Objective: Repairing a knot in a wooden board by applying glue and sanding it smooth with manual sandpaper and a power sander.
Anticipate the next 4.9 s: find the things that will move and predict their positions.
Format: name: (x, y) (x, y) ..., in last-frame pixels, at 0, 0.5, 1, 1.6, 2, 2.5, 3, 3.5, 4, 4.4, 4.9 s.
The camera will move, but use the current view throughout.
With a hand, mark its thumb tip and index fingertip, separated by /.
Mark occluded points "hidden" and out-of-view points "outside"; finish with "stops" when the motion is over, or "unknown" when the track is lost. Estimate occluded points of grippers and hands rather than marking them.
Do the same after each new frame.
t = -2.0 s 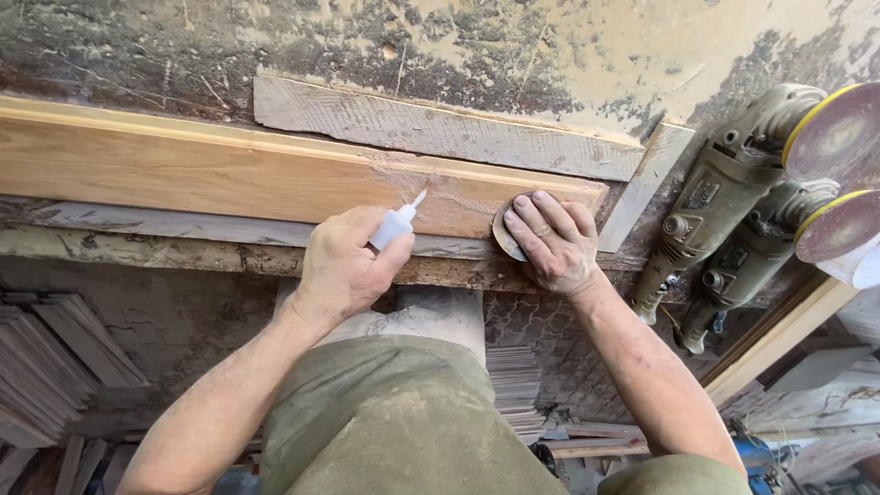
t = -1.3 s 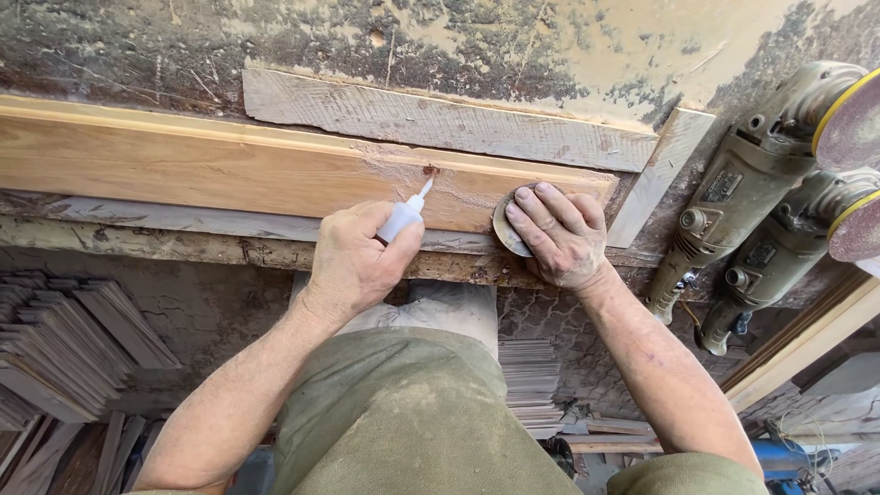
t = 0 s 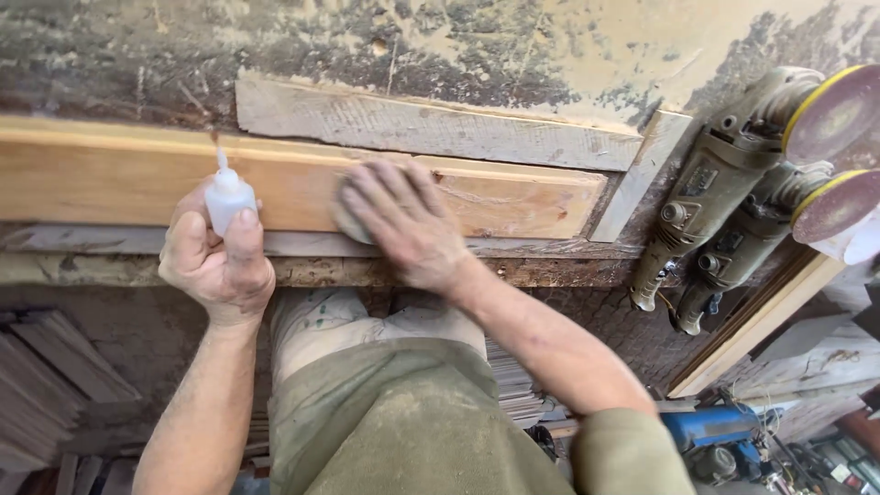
small white glue bottle: (230, 199) (230, 194) (235, 197) (231, 194) (234, 205) (339, 248) (406, 232) (409, 226) (284, 260) (380, 271) (459, 270)
round sandpaper disc: (363, 208) (394, 203) (451, 197) (408, 198) (414, 220) (395, 204) (534, 206) (533, 204) (297, 223) (571, 239) (546, 237)
left hand: (247, 208)/(234, 200) (249, 199)/(238, 196) (256, 198)/(241, 196) (251, 201)/(238, 197) (255, 215)/(238, 202) (360, 254)/(339, 248) (429, 231)/(412, 235) (429, 230)/(416, 235) (307, 264)/(292, 250) (398, 280)/(388, 265) (474, 277)/(462, 268)
right hand: (385, 214)/(343, 189) (408, 212)/(375, 180) (448, 203)/(441, 178) (427, 197)/(410, 183) (423, 227)/(398, 200) (417, 219)/(389, 192) (530, 223)/(525, 192) (531, 220)/(524, 192) (331, 241)/(287, 218) (568, 250)/(556, 222) (552, 222)/(562, 212)

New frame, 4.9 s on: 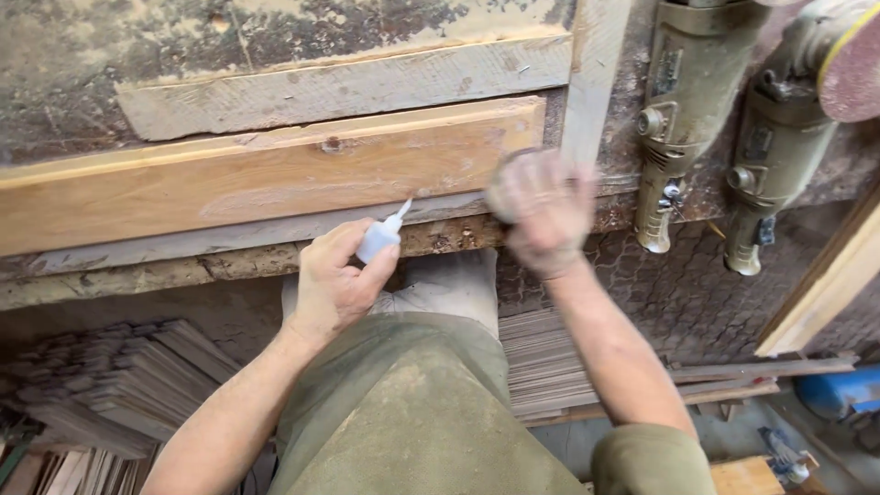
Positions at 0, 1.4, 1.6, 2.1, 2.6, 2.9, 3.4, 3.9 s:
small white glue bottle: (381, 238) (440, 223) (463, 193) (486, 180) (406, 227) (196, 296) outside outside
round sandpaper disc: (516, 187) (594, 157) (596, 155) (593, 156) (575, 175) (306, 190) (192, 214) (217, 208)
left hand: (398, 243)/(385, 235) (456, 232)/(428, 239) (482, 204)/(456, 214) (505, 190)/(471, 206) (425, 232)/(403, 234) (219, 298)/(213, 294) outside outside
right hand: (519, 169)/(528, 155) (575, 164)/(590, 136) (576, 164)/(590, 135) (573, 165)/(589, 136) (558, 178)/(560, 144) (330, 207)/(286, 173) (206, 223)/(150, 190) (248, 221)/(182, 195)

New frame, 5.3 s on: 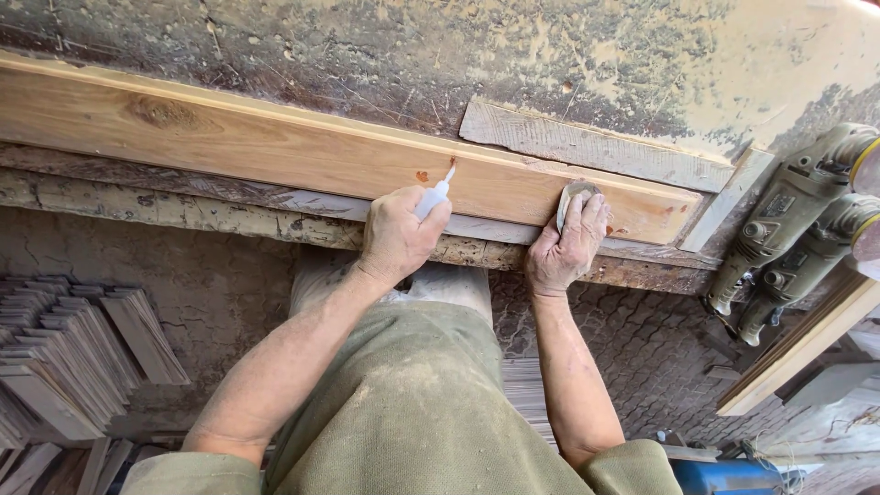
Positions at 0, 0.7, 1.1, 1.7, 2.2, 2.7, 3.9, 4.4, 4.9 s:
small white glue bottle: (432, 201) (397, 226) (378, 234) (348, 218) (181, 177) (157, 180) (266, 239) (259, 201) (207, 163)
round sandpaper disc: (576, 206) (575, 207) (576, 207) (575, 205) (583, 205) (507, 193) (515, 205) stops
left hand: (446, 204)/(422, 220) (416, 231)/(397, 240) (393, 237)/(376, 246) (361, 222)/(343, 235) (195, 176)/(190, 206) (167, 178)/(162, 207) (285, 239)/(286, 254) (283, 199)/(286, 218) (222, 162)/(219, 190)
right hand: (557, 213)/(575, 193) (557, 214)/(575, 192) (557, 213)/(576, 191) (561, 213)/(578, 191) (568, 205)/(585, 185) (491, 204)/(504, 174) unknown

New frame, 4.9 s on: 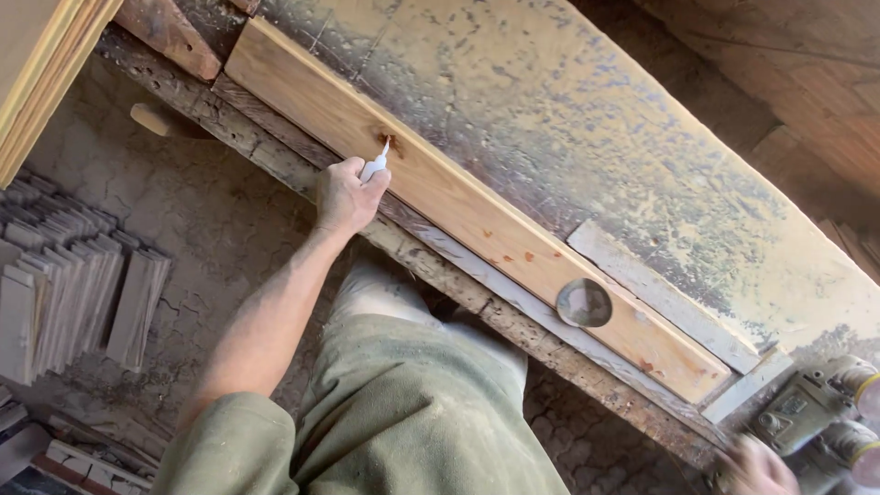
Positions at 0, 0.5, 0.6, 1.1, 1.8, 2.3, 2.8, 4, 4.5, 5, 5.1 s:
small white glue bottle: (373, 169) (349, 166) (340, 170) (333, 192) (277, 166) (269, 145) (269, 134) (341, 169) (357, 166) (354, 171) (347, 163)
round sandpaper disc: (583, 304) (583, 304) (583, 304) (587, 298) (382, 166) (352, 123) (334, 126) (475, 210) stops
left hand: (383, 173)/(366, 191) (359, 172)/(346, 187) (351, 176)/(333, 191) (340, 197)/(333, 201) (286, 170)/(274, 180) (275, 151)/(267, 156) (275, 142)/(269, 139) (352, 178)/(334, 173) (365, 174)/(343, 177) (361, 176)/(342, 179) (355, 170)/(338, 173)
right hand: (722, 427)/(721, 426) (459, 256)/(467, 252) (439, 229)/(444, 220) (567, 297)/(588, 278) (393, 179)/(381, 161) (360, 145)/(351, 118) (342, 151)/(331, 123) (461, 225)/(467, 198) stops

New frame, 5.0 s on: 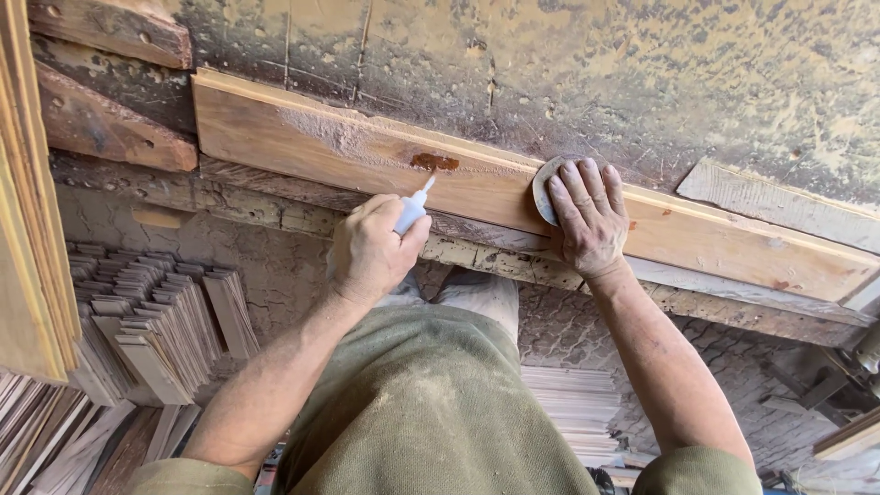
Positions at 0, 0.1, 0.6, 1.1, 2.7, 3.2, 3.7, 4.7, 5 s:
small white glue bottle: (410, 212) (399, 208) (239, 242) (241, 230) (558, 274) (564, 279) (627, 266) (596, 293) (598, 278)
round sandpaper disc: (558, 191) (560, 189) (339, 163) (624, 237) (745, 262) (768, 260) (770, 262) (667, 239) (608, 225)
left hand: (421, 215)/(401, 226) (413, 214)/(394, 222) (253, 243)/(246, 243) (253, 239)/(243, 240) (576, 280)/(558, 273) (583, 283)/(563, 281) (642, 271)/(621, 274) (607, 298)/(600, 289) (611, 287)/(602, 276)
right hand: (547, 225)/(550, 177) (552, 228)/(554, 178) (343, 178)/(346, 171) (624, 241)/(609, 210) (724, 266)/(741, 244) (748, 267)/(770, 244) (751, 271)/(775, 247) (662, 256)/(665, 228) (614, 248)/(615, 218)

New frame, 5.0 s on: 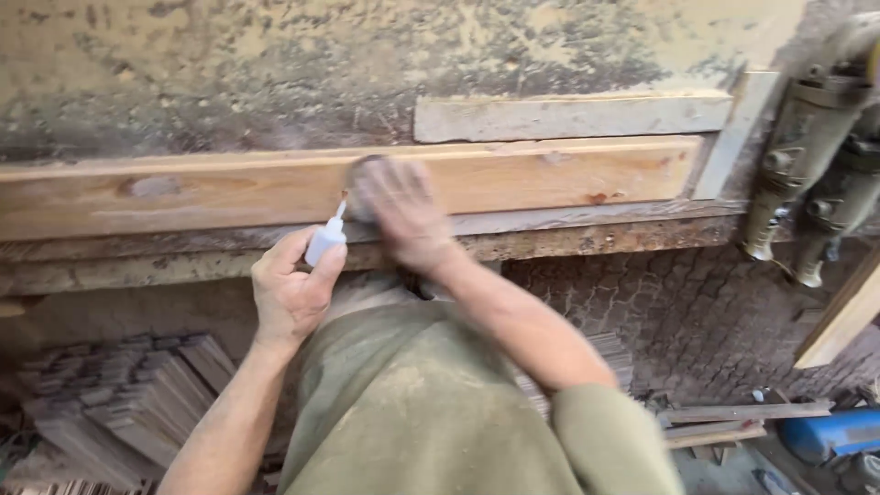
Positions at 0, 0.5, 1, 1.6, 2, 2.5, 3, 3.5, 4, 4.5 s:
small white glue bottle: (326, 243) (396, 207) (517, 200) (533, 197) (557, 218) (603, 224) (559, 220) (604, 223) (589, 228) (643, 208)
round sandpaper disc: (371, 188) (676, 166) (703, 163) (705, 163) (703, 163) (695, 162) (555, 223) (711, 181) (726, 178) (725, 176)
left hand: (345, 248)/(333, 241) (412, 212)/(399, 213) (534, 201)/(517, 205) (549, 199)/(535, 202) (570, 222)/(553, 223) (610, 234)/(587, 241) (572, 226)/(562, 217) (621, 228)/(595, 235) (605, 237)/(576, 242) (655, 220)/(635, 214)
right hand: (398, 208)/(365, 180) (663, 172)/(652, 171) (685, 177)/(703, 145) (687, 176)/(705, 144) (687, 179)/(705, 145) (676, 181)/(703, 148) (560, 224)/(549, 203) (702, 193)/(717, 164) (711, 188)/(728, 163) (706, 186)/(733, 161)

